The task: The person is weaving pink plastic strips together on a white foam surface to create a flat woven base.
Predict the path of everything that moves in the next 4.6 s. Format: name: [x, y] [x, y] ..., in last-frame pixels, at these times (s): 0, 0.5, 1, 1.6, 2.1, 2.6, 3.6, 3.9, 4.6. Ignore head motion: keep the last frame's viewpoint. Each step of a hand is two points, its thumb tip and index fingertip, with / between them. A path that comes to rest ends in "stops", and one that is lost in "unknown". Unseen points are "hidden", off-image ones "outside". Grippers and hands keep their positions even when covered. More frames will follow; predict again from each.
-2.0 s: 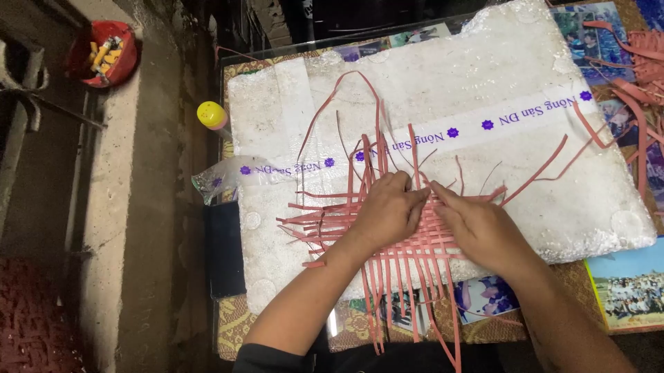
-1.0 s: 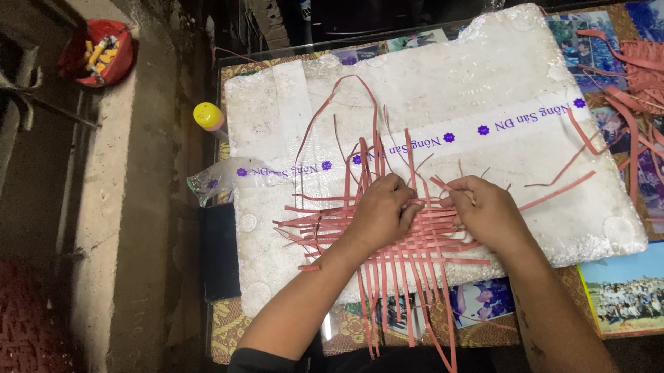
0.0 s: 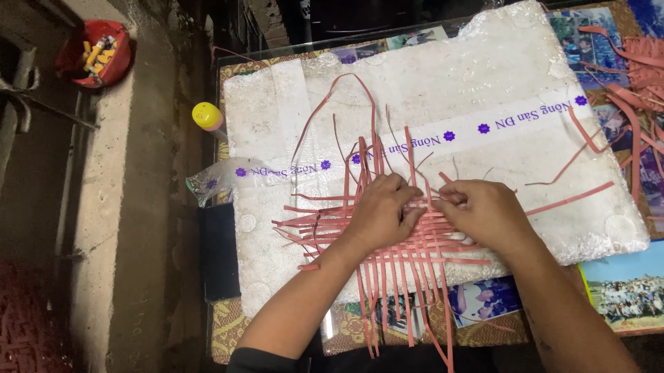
long pink plastic strip: [456, 186] [524, 250] [537, 235] [552, 218] [561, 188] [538, 213] [459, 170] stops
left hand: [419, 214]/[420, 198] [422, 216]/[421, 196] [434, 212]/[432, 187] [439, 218]/[431, 188] [441, 215]/[426, 193] [434, 216]/[431, 196] [439, 217]/[424, 215] [428, 204]/[427, 210] [415, 191]/[418, 206]
right hand: [443, 206]/[443, 196] [451, 195]/[449, 195] [471, 196]/[485, 172] [450, 208]/[453, 206] [450, 203]/[457, 204] [446, 198]/[449, 195] [450, 199]/[449, 187] [453, 197]/[450, 193] [449, 198]/[446, 193]

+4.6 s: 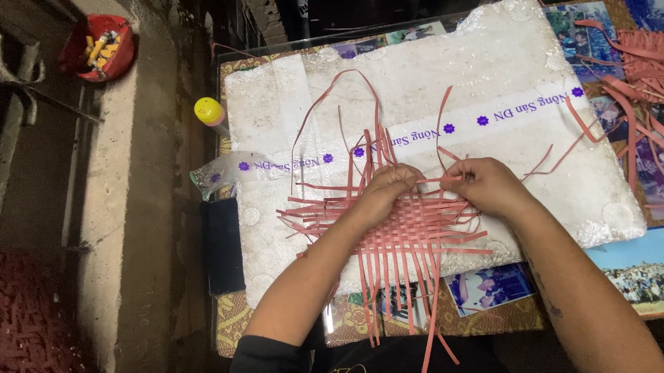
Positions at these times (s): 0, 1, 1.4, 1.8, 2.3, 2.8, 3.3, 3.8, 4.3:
long pink plastic strip: [454, 160] hidden hidden hidden [471, 160] [469, 156] [465, 158] [476, 171] [473, 175]
left hand: [413, 180]/[416, 194] [411, 200]/[426, 166] [409, 199]/[424, 179] [406, 198]/[409, 168] [399, 198]/[400, 181] [408, 207]/[400, 183] [408, 209]/[400, 190] [409, 208]/[411, 192] [413, 213]/[410, 194]
right hand: [446, 186]/[444, 182] [443, 201]/[454, 165] [542, 172]/[542, 162] [555, 180]/[572, 161] [425, 200]/[427, 180] [426, 196]/[420, 186] [427, 195]/[421, 190] [434, 215]/[440, 202] [436, 220]/[434, 201]

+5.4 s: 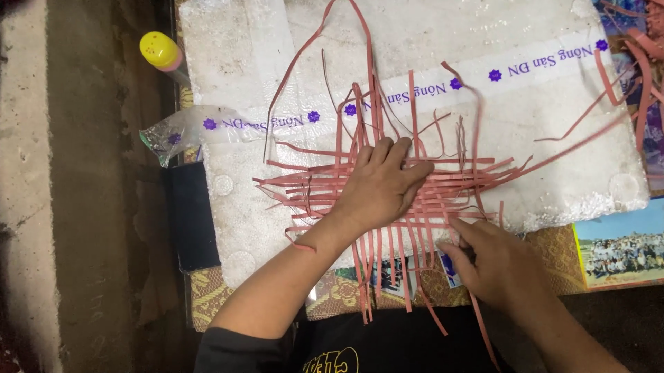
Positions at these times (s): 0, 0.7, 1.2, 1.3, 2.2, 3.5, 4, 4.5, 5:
long pink plastic strip: [477, 192] [475, 189] [475, 187] [475, 185] [467, 182] [472, 183] [469, 186] [471, 188] [486, 186]
left hand: [422, 182]/[430, 166] [424, 183]/[437, 162] [426, 183]/[429, 165] [427, 182]/[430, 163] [433, 181]/[432, 165] [440, 190]/[434, 167] [439, 190]/[433, 166] [443, 200]/[434, 163] [440, 203]/[432, 168]
right hand: [446, 251]/[448, 216] [439, 241]/[445, 211] [431, 246]/[436, 212] [436, 249]/[439, 213] [449, 235]/[435, 197] [451, 261]/[454, 234] [440, 261]/[440, 235] [431, 262]/[427, 232] [452, 248]/[443, 238]

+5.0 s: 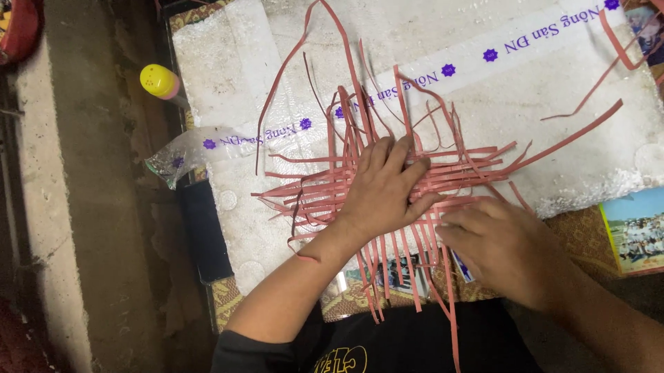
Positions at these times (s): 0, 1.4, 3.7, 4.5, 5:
long pink plastic strip: [479, 174] [456, 173] hidden hidden [463, 139]
left hand: [436, 196]/[425, 161] [407, 228]/[422, 166] [408, 226]/[416, 168] [416, 223]/[418, 168] [417, 221]/[418, 169]
right hand: [450, 241]/[439, 233] [449, 212]/[441, 210] [660, 117]/[631, 124] [441, 154]/[426, 121] [463, 145]/[457, 125]

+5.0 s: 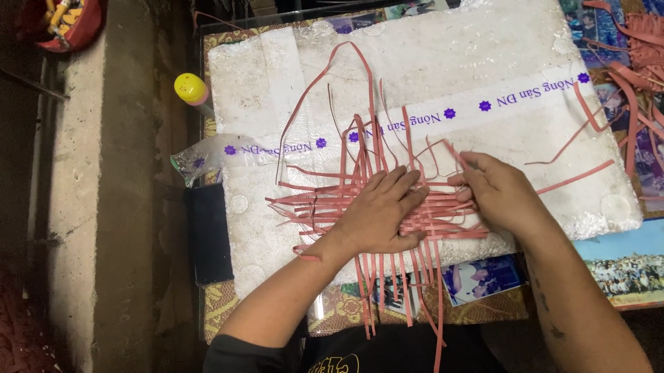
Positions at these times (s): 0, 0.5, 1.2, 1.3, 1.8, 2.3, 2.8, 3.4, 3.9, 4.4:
long pink plastic strip: [467, 169] [536, 209] [509, 191] [509, 189] [507, 186] [538, 165] [538, 170] [544, 173] [532, 170] [541, 182]
left hand: [420, 238]/[424, 193] [420, 238]/[424, 192] [423, 239]/[425, 192] [425, 238]/[425, 192] [425, 238]/[425, 193] [424, 239]/[426, 194] [423, 237]/[425, 195] [406, 201]/[412, 191] [410, 177]/[410, 175] [407, 180]/[405, 184]
right hand: [467, 173]/[461, 157] [457, 172]/[458, 169] [455, 166]/[452, 167] [455, 161]/[453, 160] [458, 160]/[452, 161] [430, 172]/[427, 171] [428, 172]/[425, 173] [426, 174]/[423, 165] [425, 175]/[426, 169] [428, 179]/[426, 174]

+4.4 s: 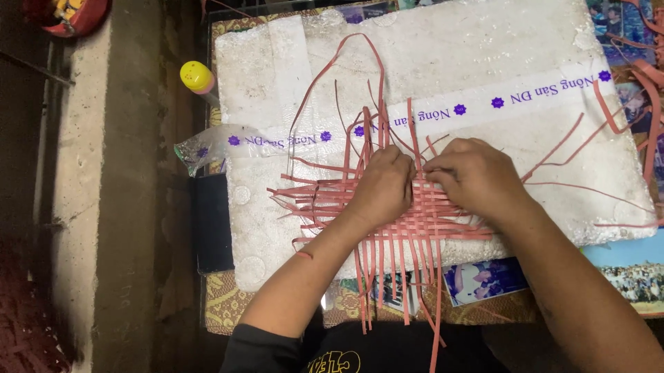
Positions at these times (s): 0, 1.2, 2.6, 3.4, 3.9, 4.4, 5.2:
long pink plastic strip: [550, 184] [532, 177] [531, 173] [526, 173] [524, 180] [512, 186] [435, 182]
left hand: [410, 177]/[408, 181] [415, 162]/[412, 151] [400, 171]/[415, 172] [406, 172]/[417, 169] [396, 184]/[402, 175] [399, 180]/[400, 167] [356, 192]/[355, 190]
right hand: [432, 176]/[430, 171] [430, 174]/[428, 173] [431, 176]/[429, 176] [424, 176]/[423, 174] [424, 186]/[423, 169] [424, 185]/[425, 172] [421, 191]/[424, 170]

